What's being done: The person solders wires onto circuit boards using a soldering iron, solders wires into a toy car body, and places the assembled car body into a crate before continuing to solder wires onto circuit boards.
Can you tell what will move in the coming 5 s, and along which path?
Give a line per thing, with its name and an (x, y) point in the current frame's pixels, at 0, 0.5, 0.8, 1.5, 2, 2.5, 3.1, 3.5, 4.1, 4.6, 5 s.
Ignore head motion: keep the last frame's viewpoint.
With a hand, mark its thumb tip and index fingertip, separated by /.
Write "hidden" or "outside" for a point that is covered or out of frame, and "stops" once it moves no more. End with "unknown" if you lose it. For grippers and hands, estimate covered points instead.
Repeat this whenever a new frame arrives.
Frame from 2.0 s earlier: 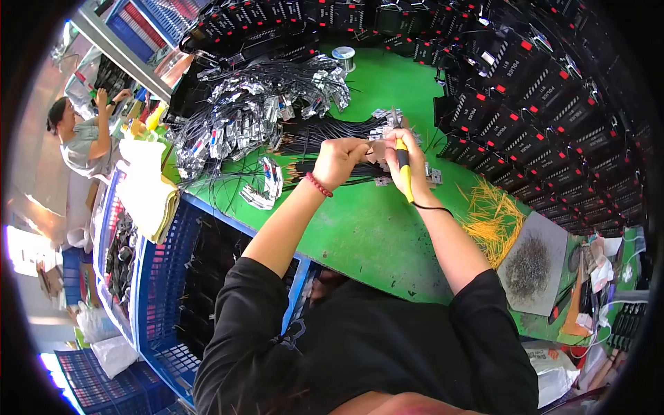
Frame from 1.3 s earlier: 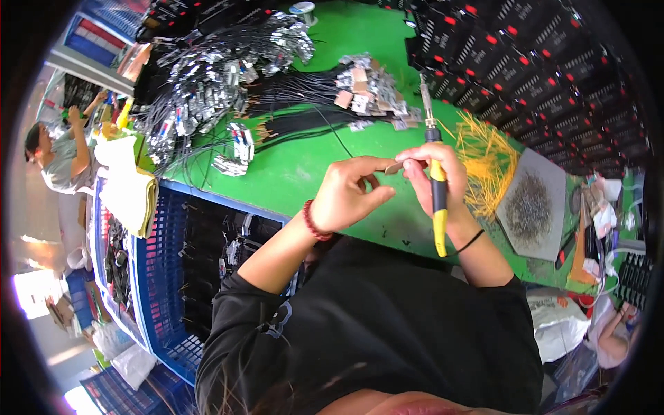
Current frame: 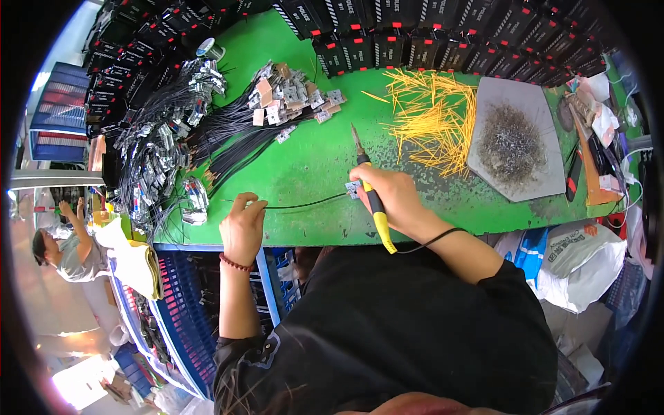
yellow and black soldering iron: (372, 194) (475, 183) (532, 204) (547, 202) (550, 201) (433, 202) (420, 210) (419, 210) (495, 190) (490, 191) (485, 192)
short yellow wire: hidden (375, 100) (367, 111) (349, 140) (332, 163) (350, 199) (354, 195) (354, 196) hidden hidden hidden
left hand: (261, 210)/(262, 203) (359, 119)/(358, 111) (373, 103)/(367, 100) (339, 146)/(338, 139) (326, 170)/(324, 164) (345, 203)/(341, 202) (347, 198)/(344, 199) (347, 198)/(343, 200) (374, 179)/(368, 172) (390, 141)/(388, 141) (366, 161)/(362, 159)
right hand: (359, 192)/(355, 179) (453, 183)/(451, 160) (543, 203)/(529, 175) (542, 187)/(544, 183) (544, 185)/(545, 180) (423, 202)/(425, 188) (407, 210)/(410, 197) (405, 212)/(408, 199) (492, 185)/(493, 174) (485, 186)/(488, 175) (481, 187)/(481, 175)

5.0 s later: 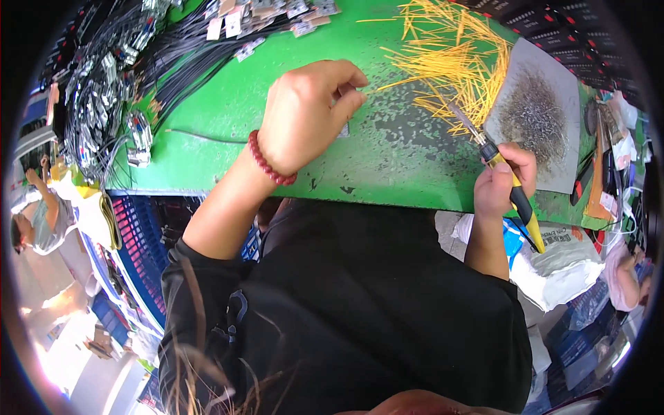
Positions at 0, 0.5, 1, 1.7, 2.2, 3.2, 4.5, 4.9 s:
yellow and black soldering iron: (502, 170) (429, 170) (420, 172) (395, 146) (429, 123) (409, 119) (459, 117) (506, 53)
short yellow wire: (382, 88) (326, 138) (325, 137) (322, 136) (310, 144) stops
chrome toy car part with black wires: (139, 157) (139, 157) (139, 157) (139, 157) (139, 157) hidden (64, 124) outside
left hand: (357, 92)/(352, 88) (316, 141)/(311, 138) (318, 139)/(314, 138) (314, 141)/(311, 138) (179, 128)/(172, 129) (147, 125)/(136, 119) (47, 164)/(42, 158) (249, 33)/(238, 14)
right hand: (500, 162)/(502, 147) (415, 162)/(418, 150) (410, 167)/(415, 152) (364, 134)/(356, 114) (406, 112)/(407, 86) (386, 115)/(384, 99) (419, 100)/(422, 77) (404, 23)/outside

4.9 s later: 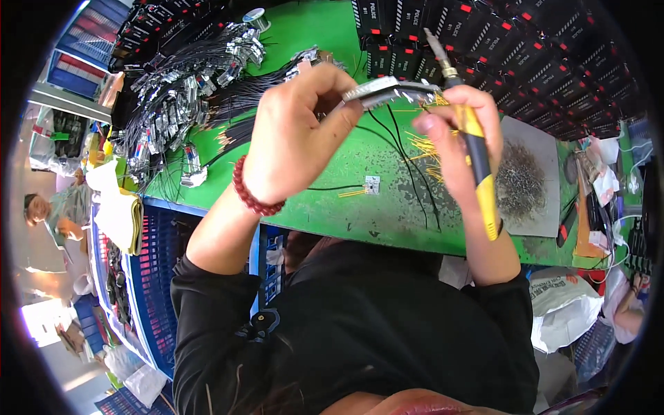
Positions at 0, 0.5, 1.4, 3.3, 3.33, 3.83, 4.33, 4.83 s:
yellow and black soldering iron: (470, 130) (418, 158) (408, 184) (426, 189) (428, 189) (413, 195) (415, 196) (496, 224)
chrome toy car part with black wires: (389, 91) (362, 120) (253, 158) stops
left hand: (354, 112)/(350, 100) (365, 125)/(367, 126) (336, 177)/(336, 156) (371, 191)/(370, 187) (371, 190)/(370, 187) (374, 195)/(372, 191) (371, 193)/(369, 190) (370, 189)/(371, 187)
right hand: (424, 119)/(446, 95) (391, 152)/(392, 139) (389, 180)/(386, 169) (401, 184)/(405, 170) (405, 183)/(409, 169) (388, 193)/(392, 173) (391, 191)/(398, 173) (493, 220)/(492, 196)

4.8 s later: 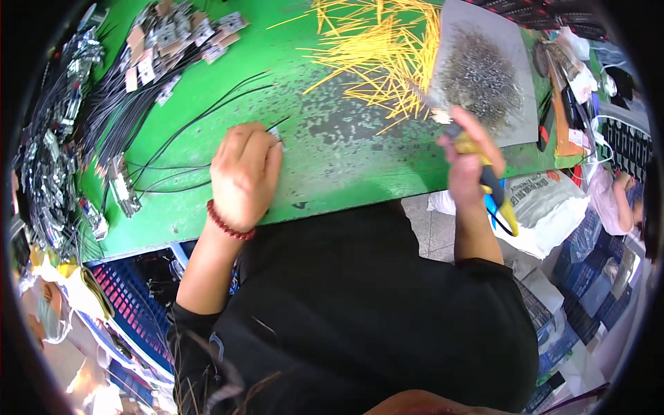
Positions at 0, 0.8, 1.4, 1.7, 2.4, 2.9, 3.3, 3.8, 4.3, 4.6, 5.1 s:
yellow and black soldering iron: (472, 154) (524, 141) (409, 161) (382, 161) (380, 162) (386, 161) (380, 158) (390, 158) (339, 105) (334, 112) (339, 123)
left hand: (274, 144)/(272, 143) (258, 151)/(257, 152) (273, 143)/(268, 143) (274, 141)/(269, 141) (274, 140)/(269, 140) (273, 140)/(270, 140) (274, 138)/(269, 140) (275, 138)/(271, 138) (276, 141)/(270, 142) (279, 147)/(271, 137) (277, 139)/(272, 134)
right hand: (468, 151)/(456, 110) (514, 120)/(517, 116) (391, 157)/(395, 137) (358, 157)/(368, 137) (354, 161)/(366, 139) (361, 160)/(372, 138) (354, 159)/(364, 138) (368, 156)/(379, 136) (307, 109)/(297, 84) (299, 121)/(287, 93) (304, 127)/(295, 103)

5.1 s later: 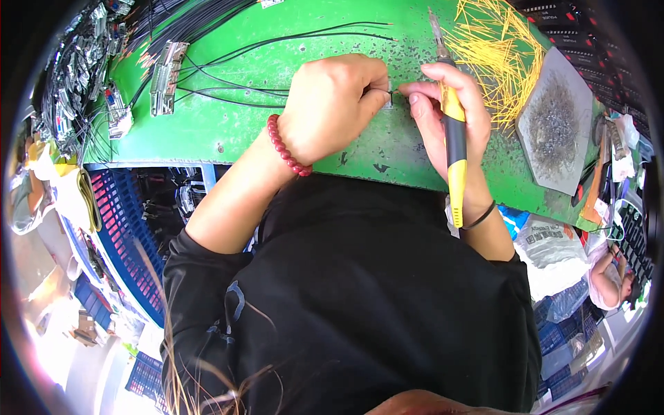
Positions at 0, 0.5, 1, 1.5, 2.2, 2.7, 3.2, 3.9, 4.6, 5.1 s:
yellow and black soldering iron: (451, 107) (450, 109) (445, 100) (433, 103) (499, 137) (478, 144) (481, 148) (477, 145) (479, 145) (480, 151)
left hand: (380, 94)/(377, 87) (381, 98)/(375, 92) (380, 100)/(377, 94) (379, 95)/(373, 94) (368, 88)/(363, 85) stops
right hand: (412, 95)/(421, 70) (414, 98)/(422, 73) (404, 97)/(413, 63) (401, 95)/(410, 64) (486, 124)/(477, 99) (458, 136)/(462, 120) (461, 138)/(468, 123) (457, 140)/(462, 121) (462, 139)/(467, 124) (460, 140)/(468, 125)

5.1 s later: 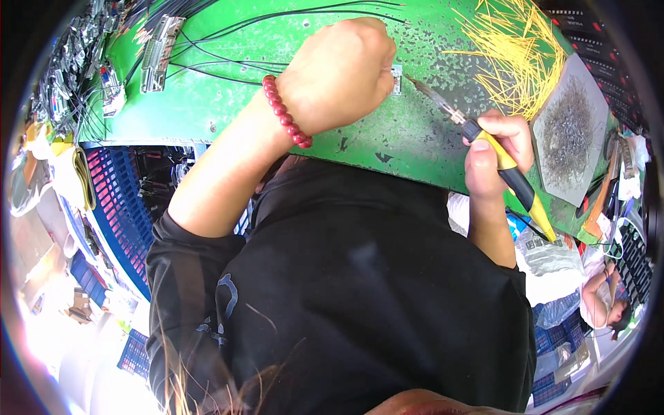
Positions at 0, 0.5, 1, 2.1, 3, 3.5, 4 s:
yellow and black soldering iron: (493, 149) (510, 142) (510, 151) (470, 53) (483, 80) (475, 84) (456, 84)
left hand: (379, 68)/(370, 66) (379, 73)/(370, 71) outside (373, 72)/(378, 63) (385, 59)/(380, 56) (381, 71)/(378, 69) (375, 80)/(372, 77)
right hand: (472, 136)/(482, 121) (493, 136)/(512, 115) (487, 138)/(505, 116) (413, 36)/(422, 5) (427, 65)/(446, 35) (423, 69)/(438, 36) (422, 79)/(409, 53)

